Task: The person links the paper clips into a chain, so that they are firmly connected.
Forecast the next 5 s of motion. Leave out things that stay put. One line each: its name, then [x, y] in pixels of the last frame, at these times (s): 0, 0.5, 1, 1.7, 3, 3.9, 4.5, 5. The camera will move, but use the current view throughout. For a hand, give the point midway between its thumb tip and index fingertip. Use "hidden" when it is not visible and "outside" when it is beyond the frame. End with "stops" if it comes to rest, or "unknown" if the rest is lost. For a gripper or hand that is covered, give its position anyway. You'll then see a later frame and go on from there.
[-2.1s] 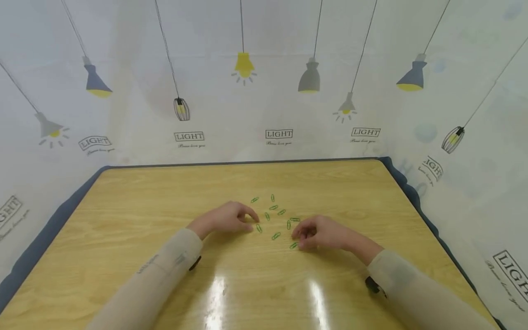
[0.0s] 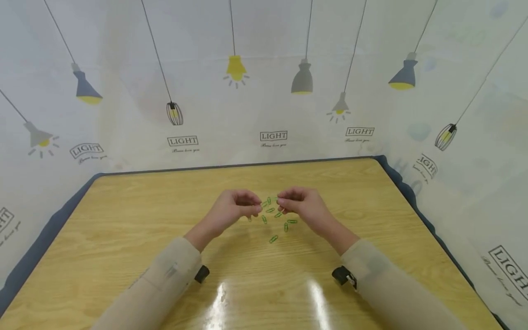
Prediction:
green paper clip: [275, 200] [267, 203] stops
green paper clip: [291, 222] [291, 222] [291, 222] [291, 222] [291, 222] [291, 222] [292, 208] [282, 195]
right hand: [278, 198] [270, 200] [270, 202] [274, 199] [287, 199] [294, 219] [295, 209] [284, 193]

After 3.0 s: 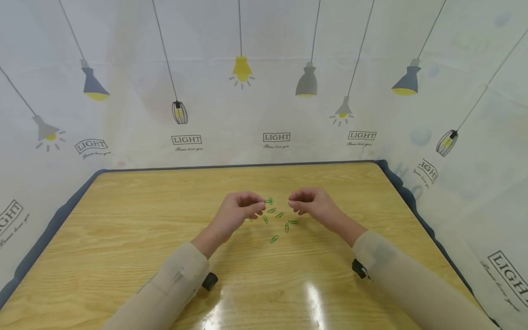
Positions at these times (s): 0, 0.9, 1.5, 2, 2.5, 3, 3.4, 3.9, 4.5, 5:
green paper clip: [293, 222] [292, 222] [294, 208] [285, 195] [273, 197] [271, 200] [270, 205] stops
right hand: [289, 200] [295, 220] [296, 210] [286, 194] [277, 194] [273, 198] [271, 201] stops

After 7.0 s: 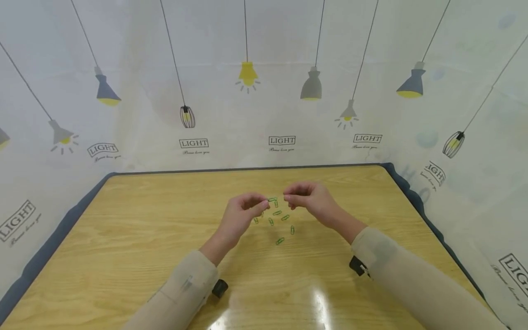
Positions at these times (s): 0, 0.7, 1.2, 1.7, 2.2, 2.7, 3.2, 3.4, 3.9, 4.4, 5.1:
green paper clip: [292, 230] [292, 230] [292, 230] [293, 231] [294, 215] [287, 188] [273, 195] [272, 198] [271, 200] [270, 202] [272, 192]
right hand: [284, 195] [290, 212] [292, 223] [294, 226] [296, 211] [286, 186] [275, 192] [273, 196] [273, 197] [272, 198] [276, 192]

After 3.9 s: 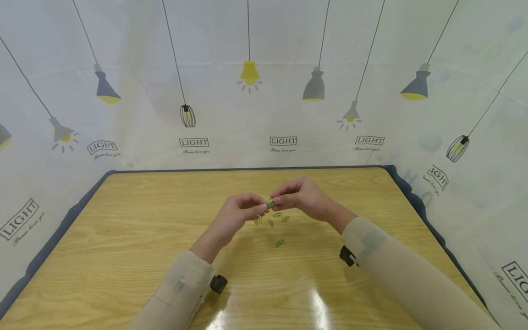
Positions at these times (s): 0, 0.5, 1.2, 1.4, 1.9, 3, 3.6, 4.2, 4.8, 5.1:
right hand: [273, 198] [272, 200] [276, 193] [277, 193] [277, 195] [282, 195] [286, 214] [288, 215] [288, 212] [289, 209]

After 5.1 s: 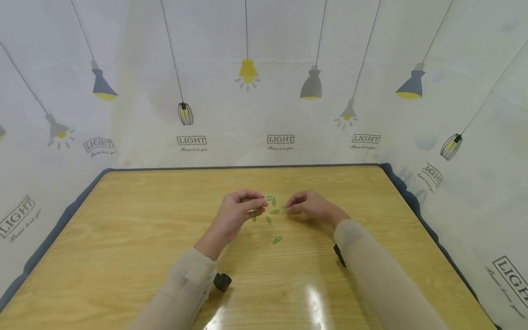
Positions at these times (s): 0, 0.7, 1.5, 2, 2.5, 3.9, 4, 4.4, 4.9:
green paper clip: [283, 207] [269, 187] [265, 193] [267, 191] [269, 190] [268, 191] [268, 191] [264, 191] [263, 192]
right hand: [286, 207] [273, 186] [267, 192] [270, 190] [273, 187] [274, 185] [275, 187] [279, 198] [277, 206]

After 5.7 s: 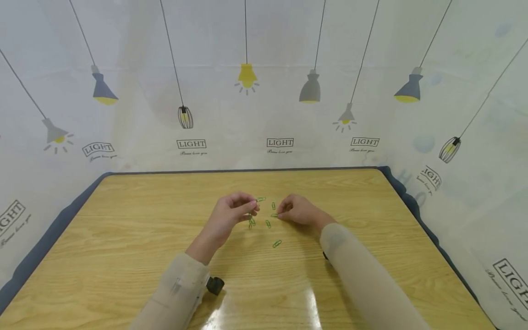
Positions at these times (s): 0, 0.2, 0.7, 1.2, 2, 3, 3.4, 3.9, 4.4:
green paper clip: [250, 225] [249, 226] [252, 223] [253, 222] [252, 223] [257, 227] [248, 234] stops
green paper clip: [274, 215] [279, 208] [280, 177] [266, 190] [270, 194] [264, 195] [260, 196] [257, 196] [255, 197]
right hand: [278, 212] [281, 206] [280, 178] [270, 188] [272, 191] [274, 200] [277, 219] [277, 242] [279, 240]

